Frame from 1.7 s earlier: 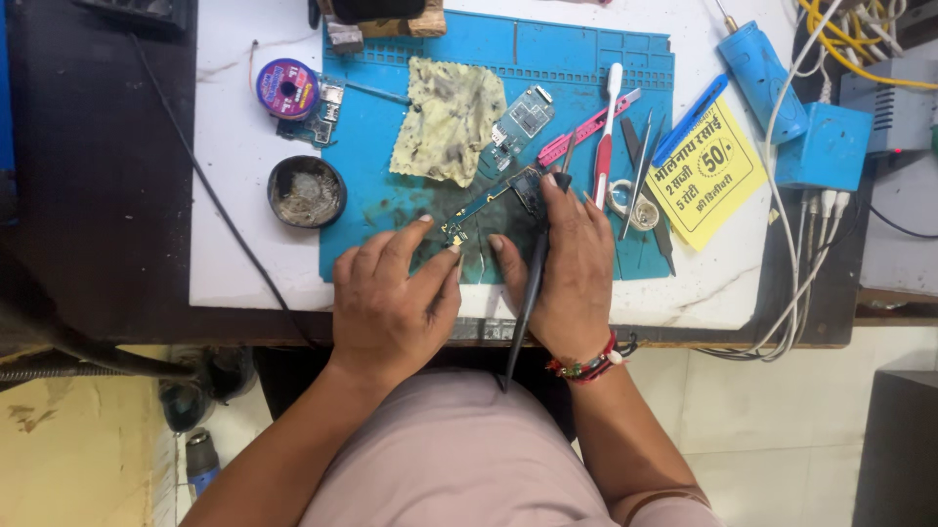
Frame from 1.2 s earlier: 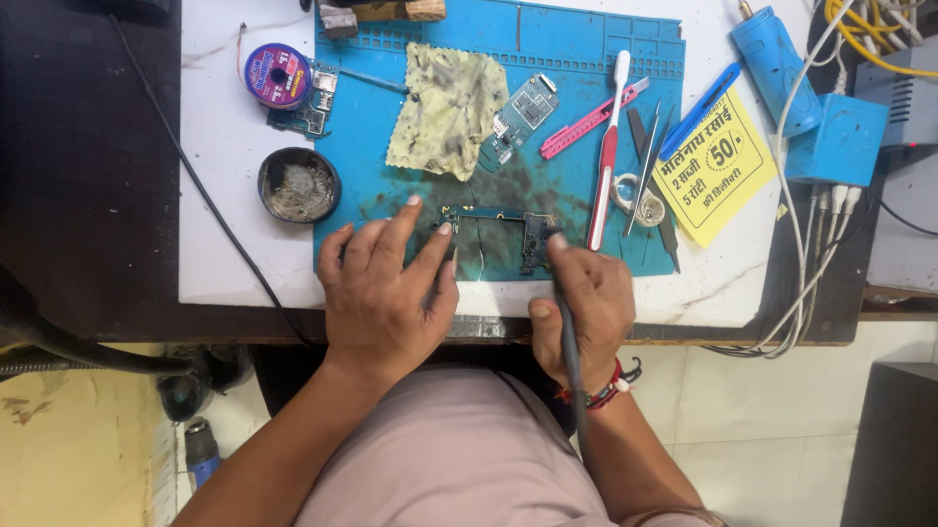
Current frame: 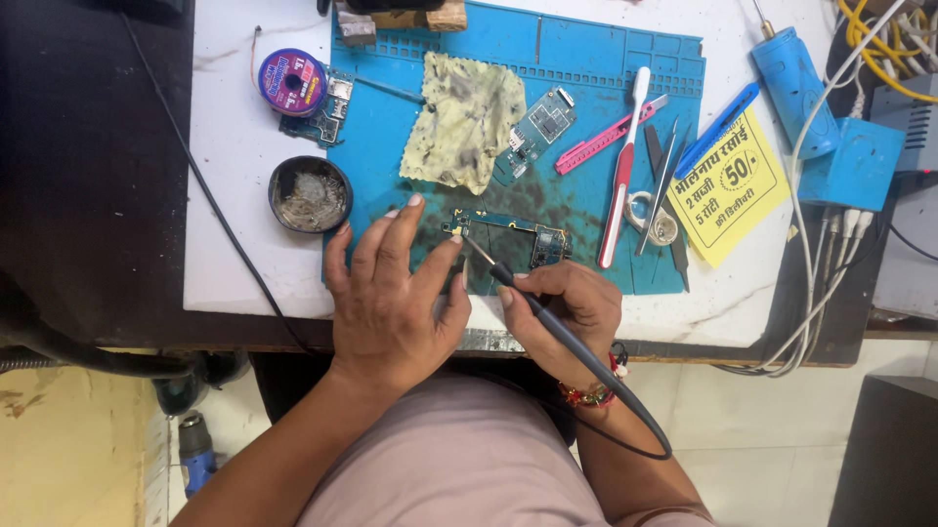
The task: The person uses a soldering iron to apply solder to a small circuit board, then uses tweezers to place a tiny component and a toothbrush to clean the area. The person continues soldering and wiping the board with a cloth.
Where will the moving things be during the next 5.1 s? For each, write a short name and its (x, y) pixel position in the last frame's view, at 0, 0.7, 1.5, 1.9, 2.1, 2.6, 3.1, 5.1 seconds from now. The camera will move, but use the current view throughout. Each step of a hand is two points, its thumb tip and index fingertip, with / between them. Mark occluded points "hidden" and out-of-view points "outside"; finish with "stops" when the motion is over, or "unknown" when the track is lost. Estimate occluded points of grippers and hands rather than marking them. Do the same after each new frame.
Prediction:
left hand: (460, 279)/(450, 242) (459, 279)/(450, 243) (460, 278)/(451, 242) (459, 277)/(451, 242) (458, 276)/(452, 241) (459, 277)/(450, 242) (458, 277)/(450, 242) (400, 424)/(390, 401)
right hand: (509, 287)/(524, 281) (510, 287)/(525, 281) (511, 286)/(527, 280) (512, 285)/(527, 279) (510, 287)/(524, 280) (509, 288)/(525, 283) (508, 288)/(523, 280) (172, 64)/(176, 25)

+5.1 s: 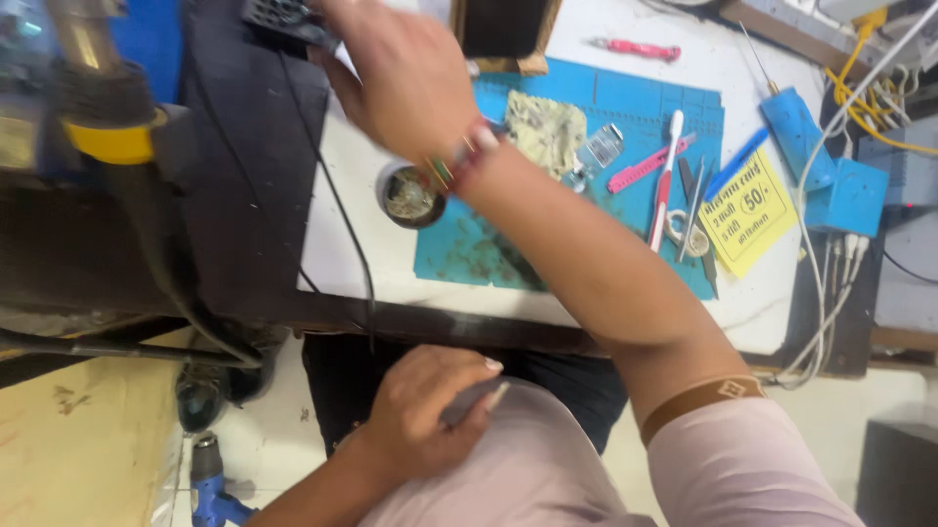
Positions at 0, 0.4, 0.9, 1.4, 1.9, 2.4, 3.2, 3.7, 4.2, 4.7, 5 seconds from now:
narrow blue circuit board with gold contacts: hidden (564, 221) (564, 221) (529, 218) (555, 224) (530, 218) (573, 230) (548, 222) (558, 223) (552, 221) (567, 224)
stained yellow cloth: (545, 132) (525, 138) (655, 240) (552, 221) (574, 234) (560, 223) (632, 274) (538, 236) (540, 231) hidden hidden
left hand: (491, 390)/(490, 364) (533, 349)/(532, 328) (522, 280)/(529, 249) (521, 263)/(532, 224) stops
right hand: (342, 90)/(349, 63) (555, 109)/(573, 96) (684, 205)/(673, 208) (552, 254)/(545, 225) (585, 248)/(575, 231) (546, 262)/(539, 227) (656, 246)/(657, 258) (548, 252)/(543, 237) stops

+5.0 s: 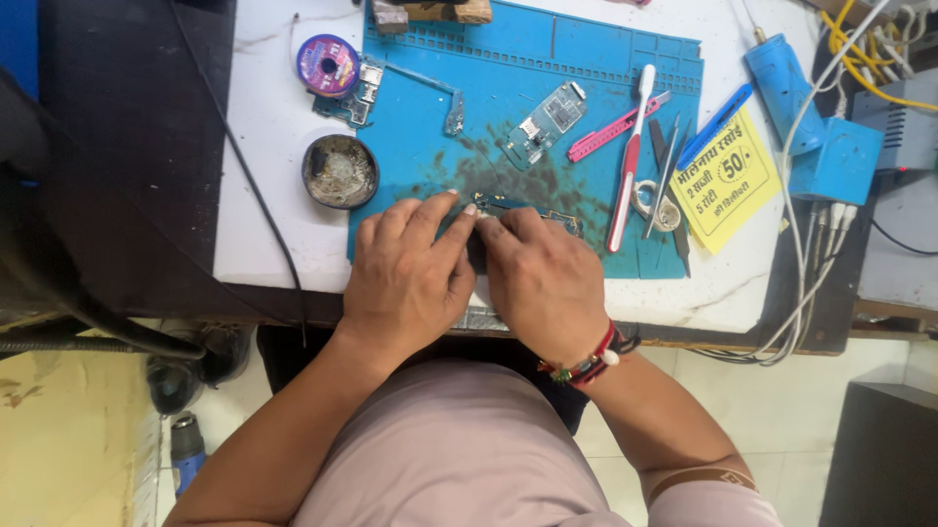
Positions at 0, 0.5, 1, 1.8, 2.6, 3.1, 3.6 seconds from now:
stained yellow cloth: hidden hidden (519, 283) (517, 293) (401, 4) hidden hidden
left hand: (462, 253)/(470, 209) (462, 254)/(469, 209) (460, 253)/(469, 211) (496, 290)/(502, 263) (459, 131)/(435, 47) unknown
right hand: (493, 245)/(480, 222) (492, 242)/(480, 216) (507, 288)/(508, 270) (514, 299)/(512, 274) (591, 269)/(623, 247) (610, 265)/(634, 252) (622, 249)/(652, 236)

